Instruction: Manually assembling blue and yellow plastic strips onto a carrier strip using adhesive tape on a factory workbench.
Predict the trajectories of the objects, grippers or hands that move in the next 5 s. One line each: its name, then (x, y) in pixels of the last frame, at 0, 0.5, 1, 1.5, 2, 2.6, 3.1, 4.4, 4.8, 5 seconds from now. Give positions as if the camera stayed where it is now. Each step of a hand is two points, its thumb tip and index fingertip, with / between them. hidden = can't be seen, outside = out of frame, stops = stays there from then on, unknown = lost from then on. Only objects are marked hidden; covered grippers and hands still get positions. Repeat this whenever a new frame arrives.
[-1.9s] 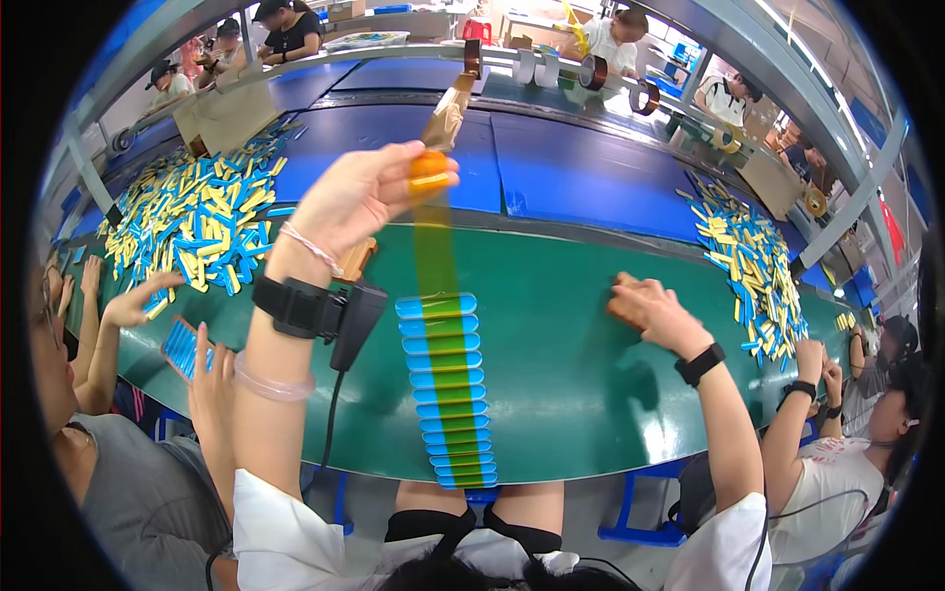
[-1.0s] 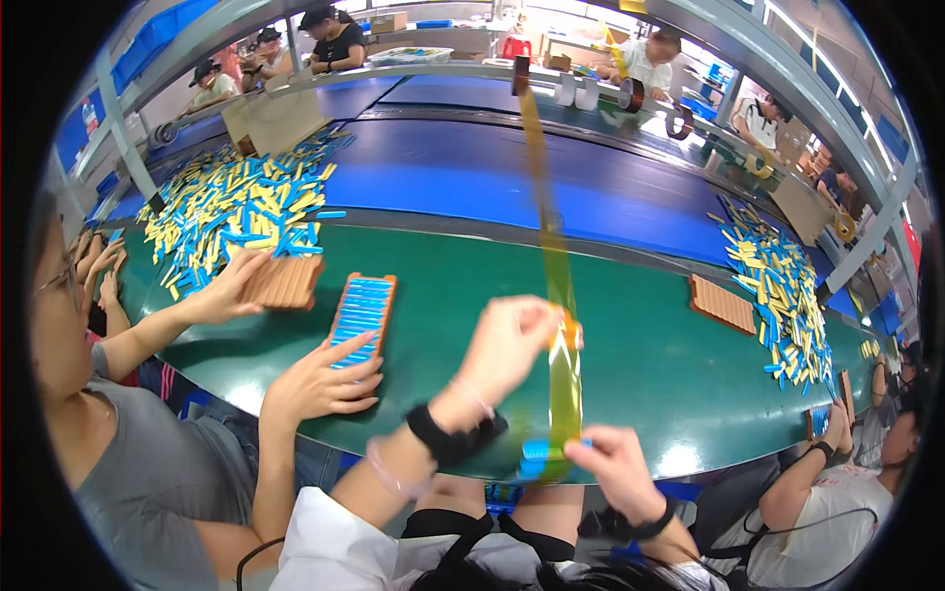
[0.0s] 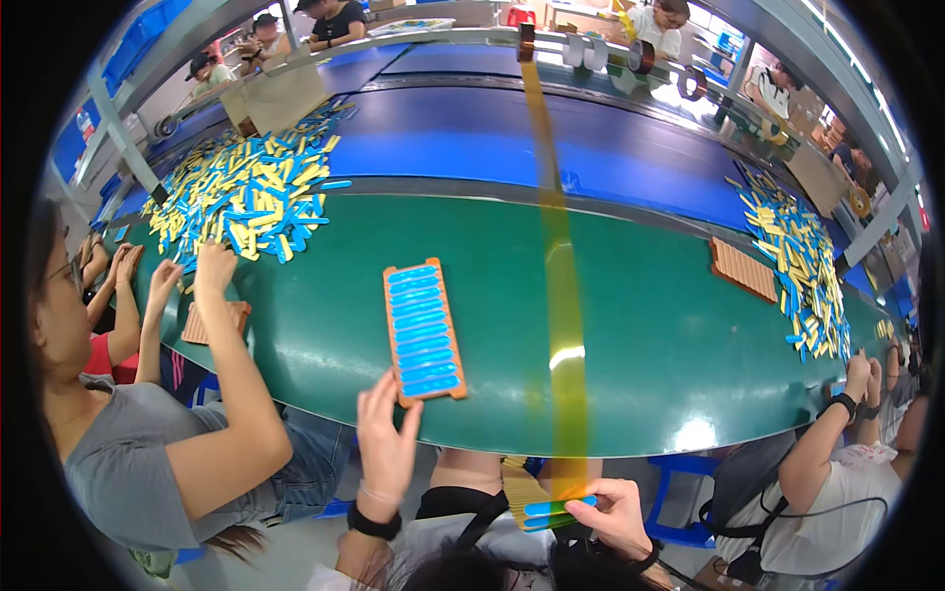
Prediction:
taped chain of blue and yellow strips: (540, 502) (551, 498) (550, 495) (557, 494) (559, 470) (550, 429) (554, 416) (588, 374) (541, 393) (517, 392)
orange grooved tray: (422, 331) (559, 400) (559, 394) (556, 399) (384, 231) stops
orange grooved tray: (833, 390) (833, 390) (833, 390) (833, 390) (833, 390) (833, 390) (833, 390) (833, 390) (833, 390) (683, 334)
left hand: (416, 408)/(400, 379) (528, 493)/(514, 456) (525, 485)/(519, 448) (527, 490)/(529, 488) (525, 491)/(531, 491) (540, 232)/(523, 232) (561, 246)/(555, 252) (474, 251)/(480, 229) (533, 327)/(543, 328) (504, 324)/(521, 330)
right hand: (566, 507)/(565, 503) (574, 486)/(590, 475) (573, 478)/(596, 474) (572, 478)/(596, 473) (594, 456)/(614, 444) (561, 457)/(580, 438) (556, 313)/(572, 294) (617, 323)/(599, 318) (700, 397)/(731, 360) (697, 400)/(730, 356)

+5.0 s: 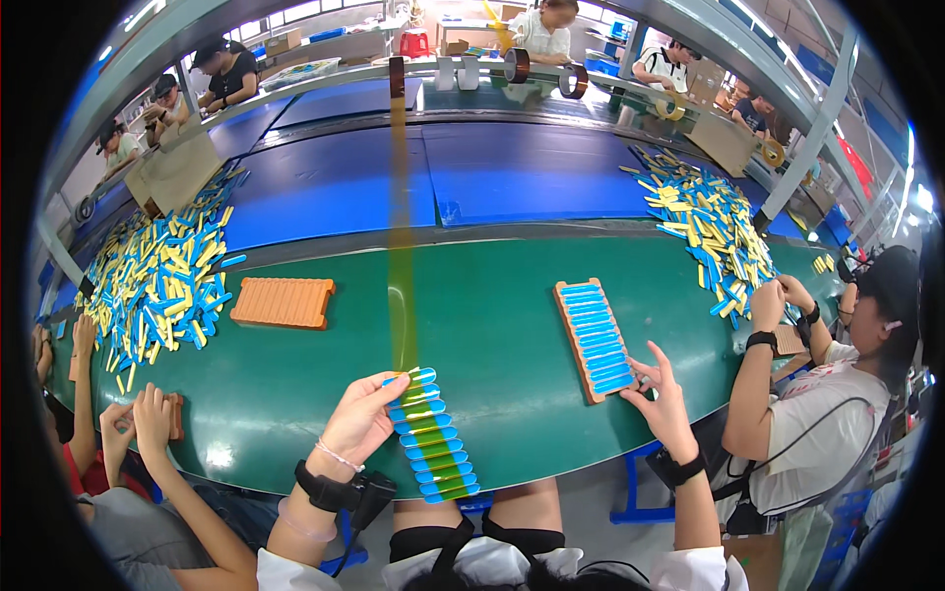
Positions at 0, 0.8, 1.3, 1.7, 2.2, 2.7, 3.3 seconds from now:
taped chain of blue and yellow strips: (433, 436) (408, 434) (475, 475) (498, 513) (501, 511) (502, 508) (497, 484)
orange grooved tray: (594, 340) (444, 377) (442, 382) (442, 382) (471, 424) stops
left hand: (404, 375)/(423, 376) (385, 375)/(392, 382) (471, 479)/(466, 479) (443, 456)/(418, 428) (482, 510)/(449, 474) (472, 504)/(452, 471) (470, 511)/(499, 491)
right hand: (626, 398)/(651, 347) (480, 434)/(496, 399) (487, 476)/(483, 469) (511, 513)/(511, 511) (522, 491)/(532, 480) (519, 489)/(541, 479) (547, 466)/(559, 457)

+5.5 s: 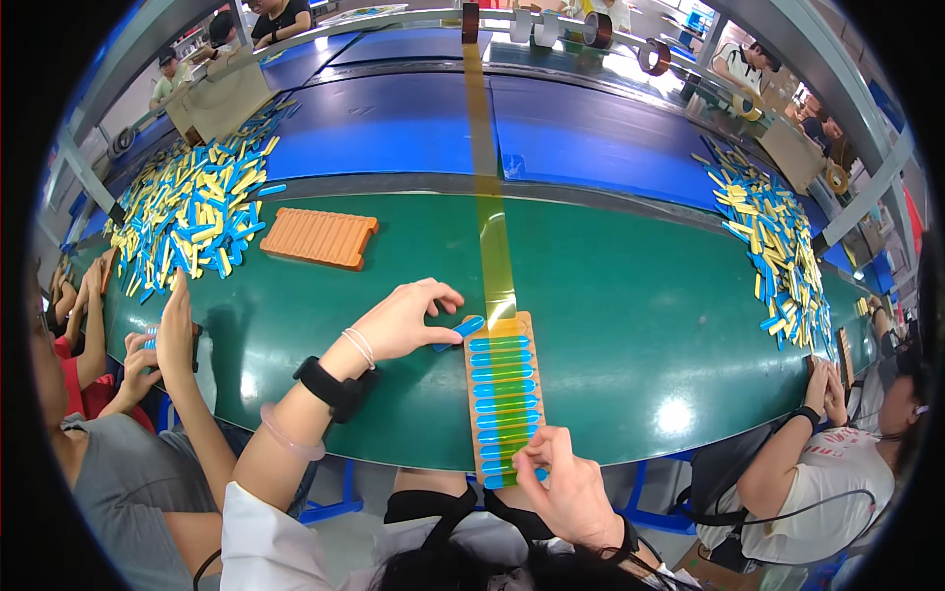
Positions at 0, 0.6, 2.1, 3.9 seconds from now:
taped chain of blue and yellow strips: hidden (507, 419) (506, 413) (473, 399)
left hand: (454, 332)/(460, 295) (493, 323)/(476, 304) (507, 225)/(513, 235) (486, 214)/(501, 225)

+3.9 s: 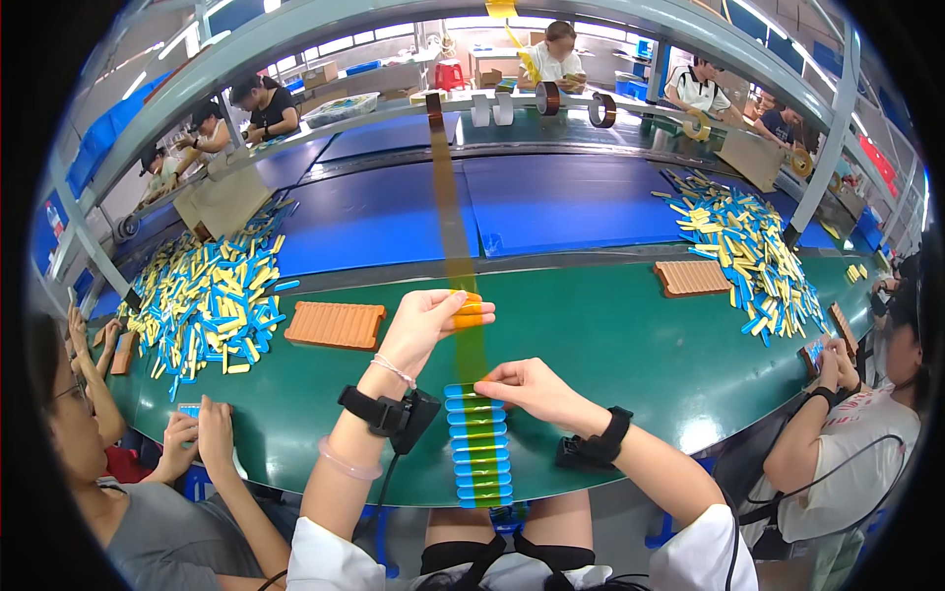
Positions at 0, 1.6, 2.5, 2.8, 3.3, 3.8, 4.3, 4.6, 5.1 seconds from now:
taped chain of blue and yellow strips: (478, 443) (539, 498) (520, 504) (537, 486) hidden hidden hidden hidden hidden
left hand: (464, 294)/(478, 300) (546, 503)/(539, 476) (484, 475)/(489, 474) (489, 475)/(483, 467) (508, 509)/(507, 511) (498, 502)/(498, 495) (499, 509)/(497, 502) (501, 514)/(499, 507) (502, 517)/(501, 509)
right hand: (488, 387)/(488, 389) (553, 487)/(559, 486) (547, 470)/(550, 473) (551, 474)/(555, 477) (546, 500)/(543, 496) (513, 502)/(510, 496) (515, 512)/(513, 505) (518, 516)/(516, 508) (518, 519)/(517, 509)

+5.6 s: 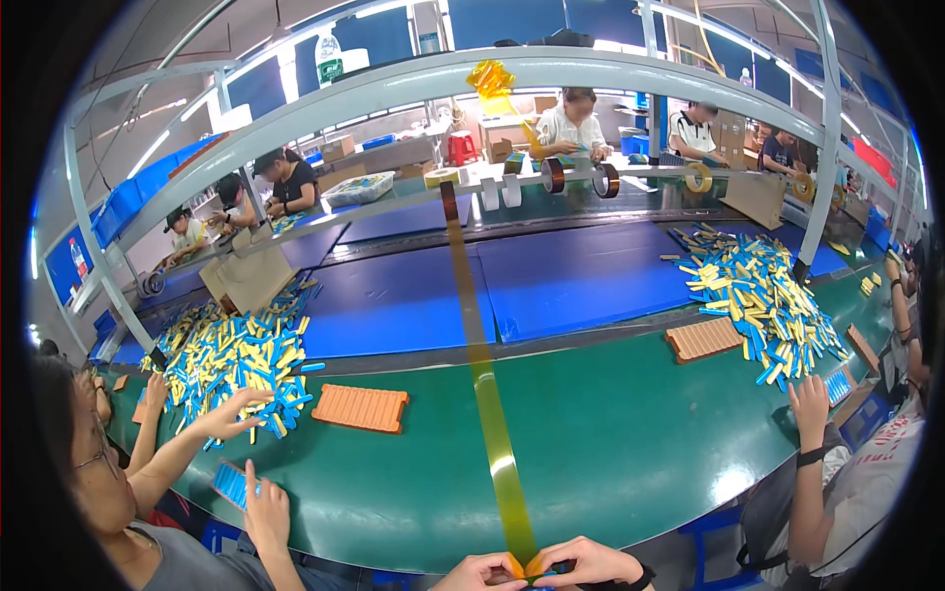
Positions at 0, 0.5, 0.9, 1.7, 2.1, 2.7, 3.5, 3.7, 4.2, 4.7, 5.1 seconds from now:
taped chain of blue and yellow strips: (534, 582) (533, 585) (549, 577) (543, 585) (551, 583) (552, 581) (548, 560) (547, 560) (543, 558) (543, 555) (544, 536)
orange grooved tray: (236, 486) (236, 486) (236, 486) (483, 515) (526, 513) (532, 504) stops
left hand: (525, 583)/(523, 575) (535, 583)/(527, 576) (488, 580)/(474, 569) (482, 582)/(462, 558) (530, 584)/(507, 557) (527, 581)/(509, 549) (523, 582)/(542, 562) (519, 580)/(539, 560) (516, 584)/(541, 564) (500, 579)/(523, 549) (491, 470)/(474, 427)
right hand: (542, 583)/(541, 576) (550, 580)/(548, 573) (566, 575)/(566, 571) (557, 575)/(562, 564) (569, 567)/(582, 558) (570, 565)/(594, 559) (582, 557)/(591, 545) (573, 564)/(575, 553) (571, 559)/(568, 550) (569, 560)/(567, 548) (561, 555)/(564, 540)

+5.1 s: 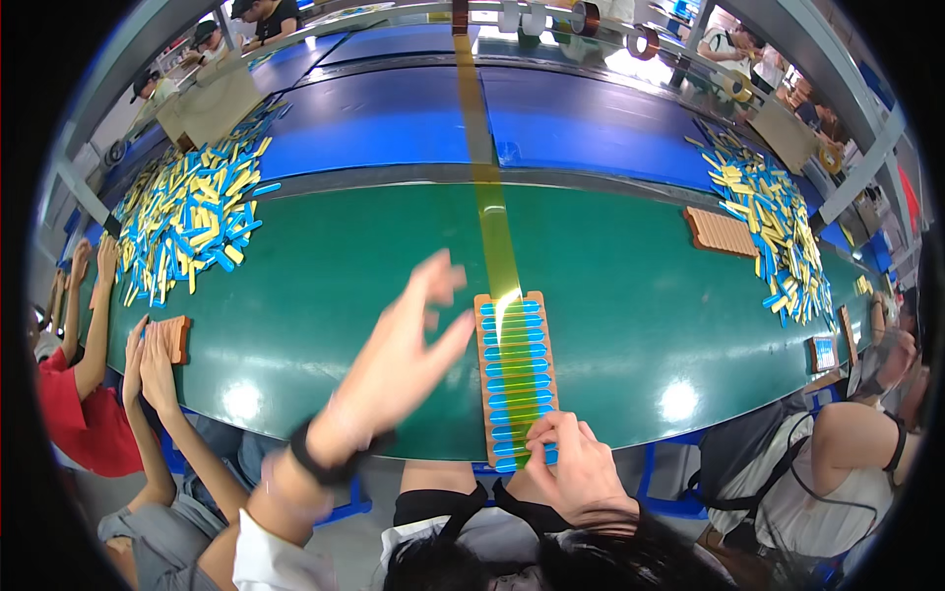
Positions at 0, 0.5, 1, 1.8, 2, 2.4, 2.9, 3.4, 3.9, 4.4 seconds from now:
taped chain of blue and yellow strips: (520, 421) (514, 399) (510, 397) (553, 353) (561, 365) (532, 380) (514, 379) (711, 341) (496, 365) (469, 377)
orange grooved tray: (517, 378) (517, 378) (517, 378) (517, 378) (498, 357) (379, 276) (279, 225) stops
amber adhesive tape roll: (459, 16) (459, 16) (459, 16) (459, 16) (459, 16) (459, 16) (459, 16) outside outside outside
left hand: (463, 322)/(445, 260) (506, 187)/(517, 199) (506, 210)/(512, 220) (464, 189)/(470, 157) (511, 375)/(542, 358) (405, 292)/(423, 266) (389, 260)/(380, 202) (369, 314)/(350, 268) (453, 288)/(464, 271) (472, 271)/(474, 277)
right hand: (538, 449)/(545, 430) (528, 446)/(538, 422) (505, 304)/(522, 278) (604, 251)/(577, 249) (606, 264)/(582, 269) (547, 294)/(528, 304) (539, 286)/(524, 296) (772, 245)/(763, 247) (517, 255)/(497, 262) (491, 282)/(481, 294)

